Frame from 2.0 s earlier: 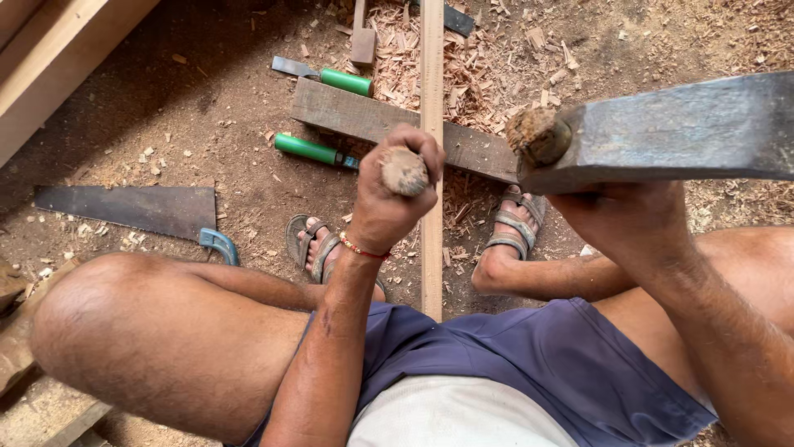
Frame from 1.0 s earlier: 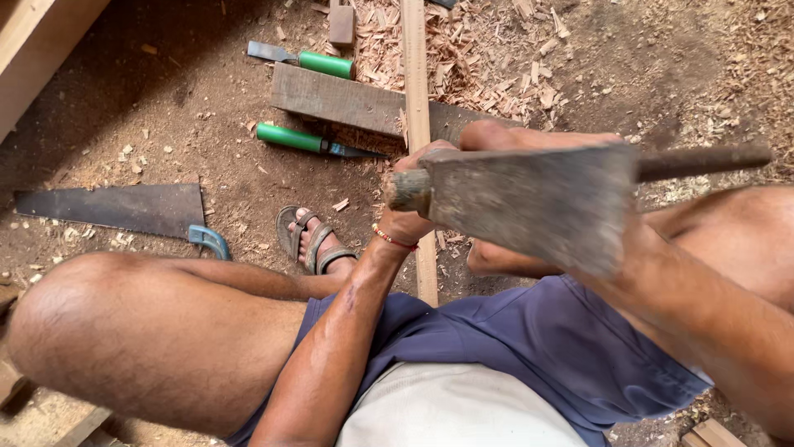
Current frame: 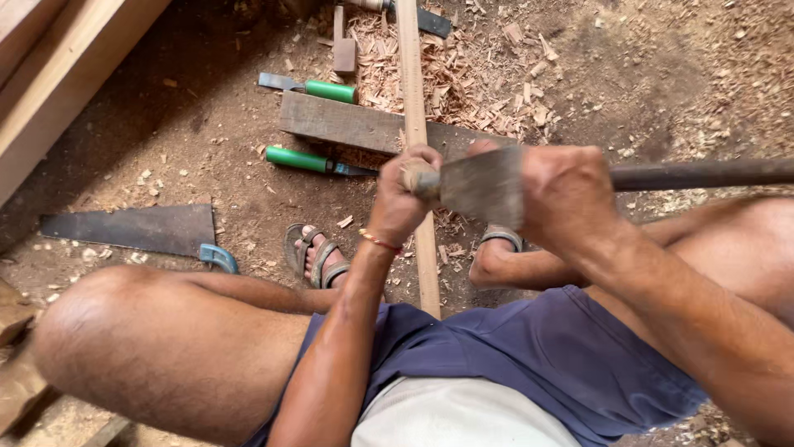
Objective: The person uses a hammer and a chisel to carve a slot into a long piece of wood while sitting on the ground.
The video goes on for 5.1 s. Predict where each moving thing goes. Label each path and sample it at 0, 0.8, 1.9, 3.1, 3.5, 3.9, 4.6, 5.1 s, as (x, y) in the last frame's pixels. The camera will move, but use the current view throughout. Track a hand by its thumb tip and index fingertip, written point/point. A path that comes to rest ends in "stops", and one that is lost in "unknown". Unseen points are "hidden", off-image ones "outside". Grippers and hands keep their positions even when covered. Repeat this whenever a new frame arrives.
chisel with worn wooden-topped handle: (413, 178) (403, 196) (426, 181) (482, 183) (476, 189) (473, 201) stops
adze-style hammer with wooden handle: (515, 184) (624, 118) (534, 205) (611, 172) (608, 168) (608, 181) stops
left hand: (446, 179)/(442, 166) (428, 213)/(428, 196) (461, 192)/(450, 165) (481, 216)/(504, 170) (478, 224)/(496, 191) (473, 234)/(488, 211) stops
right hand: (484, 167)/(487, 155) (528, 167)/(552, 136) (469, 211)/(470, 162) (532, 165)/(552, 152) (533, 162)/(549, 148) (531, 173)/(549, 162) (530, 173)/(547, 162) (525, 174)/(544, 164)

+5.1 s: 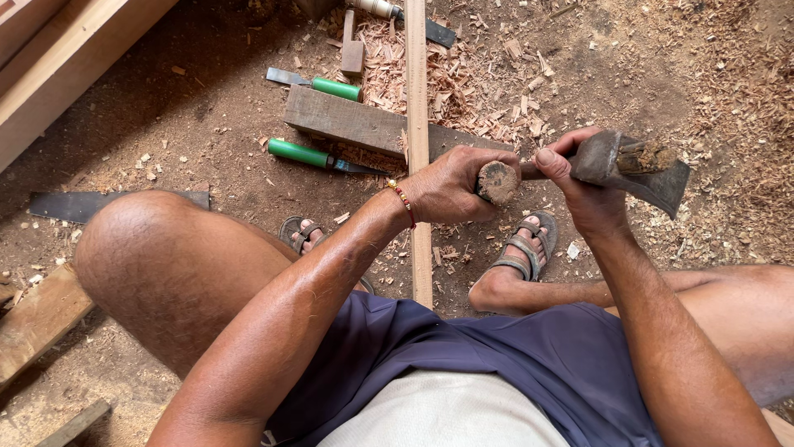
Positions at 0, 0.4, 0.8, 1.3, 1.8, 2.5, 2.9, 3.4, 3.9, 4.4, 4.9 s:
chisel with worn wooden-topped handle: (496, 181) (494, 180) (490, 173) (486, 170) (487, 176) (484, 176) (483, 182) (481, 181) (474, 181) (467, 181) (461, 180)
adze-style hammer with wooden handle: (615, 164) (614, 164) (607, 166) (591, 179) (588, 182) (583, 197) (630, 201) (608, 196) (567, 211) (601, 204) (624, 196)
left hand: (494, 214)/(508, 191) (492, 216)/(509, 189) (486, 207)/(513, 173) (484, 203)/(503, 180) (486, 207)/(502, 186) (482, 205)/(495, 186) (484, 210)/(502, 188) (484, 209)/(521, 174) (489, 216)/(506, 182) (491, 216)/(514, 173) (482, 212)/(495, 187)
right hand: (542, 157)/(559, 150) (539, 158)/(555, 147) (530, 162)/(546, 154) (510, 175)/(524, 165) (505, 178)/(517, 168) (500, 178)/(515, 175) (525, 175)/(550, 146) (514, 186)/(536, 159) (517, 194)/(540, 171) (528, 182)/(553, 161) (537, 176)/(562, 160)

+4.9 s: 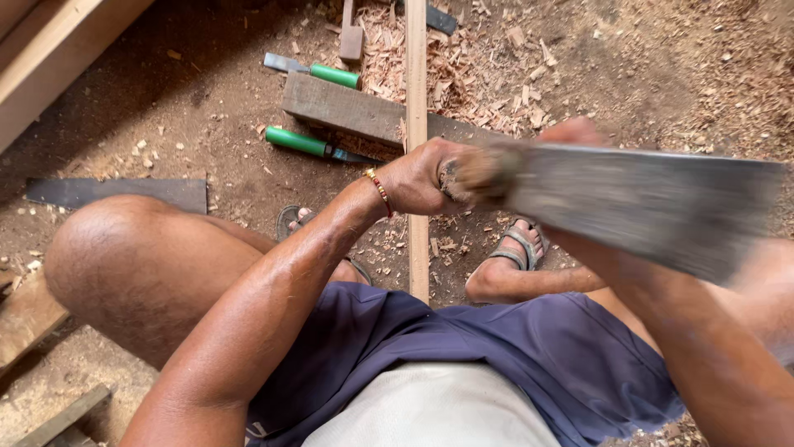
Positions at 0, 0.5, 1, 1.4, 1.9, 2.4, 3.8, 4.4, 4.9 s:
chisel with worn wooden-topped handle: (449, 178) (431, 167) (447, 181) (433, 166) (437, 172) (414, 98) (475, 162) (469, 154) (473, 164)
adze-style hammer with wooden handle: (608, 196) (539, 182) (547, 178) (532, 179) (553, 191) (614, 127) (605, 133) (589, 140) (589, 133)
left hand: (470, 210)/(484, 185) (468, 206)/(493, 173) (464, 206)/(481, 184) (458, 209)/(468, 190) (453, 202)/(466, 170) (483, 154)/(461, 122) (472, 199)/(481, 178) (468, 192)/(503, 158) (470, 198)/(486, 172)
right hand: (521, 175)/(547, 158) (505, 183)/(529, 169) (508, 173)/(533, 163) (494, 180)/(518, 173) (505, 165)/(529, 163) (538, 112)/(563, 109) (533, 117)/(555, 114) (511, 125)/(531, 123) (510, 121)/(531, 117)

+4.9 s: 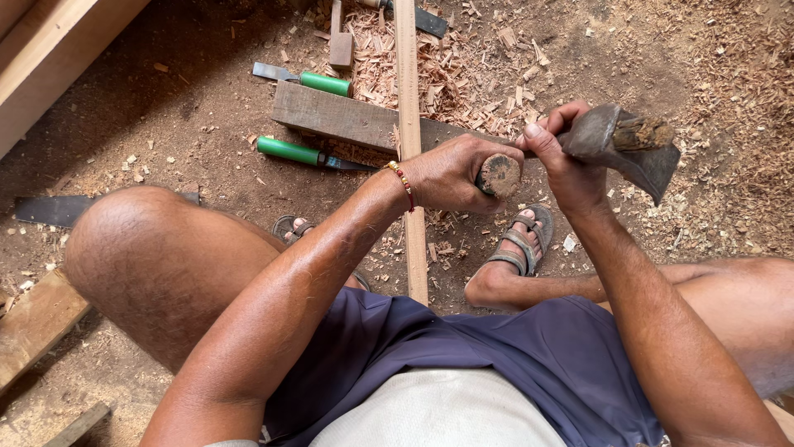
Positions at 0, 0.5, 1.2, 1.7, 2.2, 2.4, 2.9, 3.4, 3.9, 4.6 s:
chisel with worn wooden-topped handle: (499, 175) (499, 179) (474, 179) (477, 178) (456, 162) (449, 156) (480, 125) (478, 153) (473, 168) hidden
adze-style hammer with wooden handle: (613, 142) (616, 138) (587, 192) (650, 210) (554, 181) (555, 199) (696, 156) (671, 146) (656, 152) (567, 199)
left hand: (496, 209)/(511, 183) (496, 212)/(509, 186) (490, 201)/(506, 185) (494, 211)/(513, 190) (475, 207)/(486, 196) (470, 198)/(472, 176) (525, 162)/(505, 136) (509, 191)/(498, 163) (490, 199)/(489, 175) (473, 208)/(487, 178)
right hand: (532, 131)/(552, 126) (539, 127)/(559, 124) (540, 182)/(566, 162) (539, 185)/(576, 157) (511, 199)/(551, 159) (506, 210)/(549, 165) (566, 148)/(608, 123) (544, 163)/(577, 127) (534, 165)/(559, 137) (492, 232)/(521, 139)

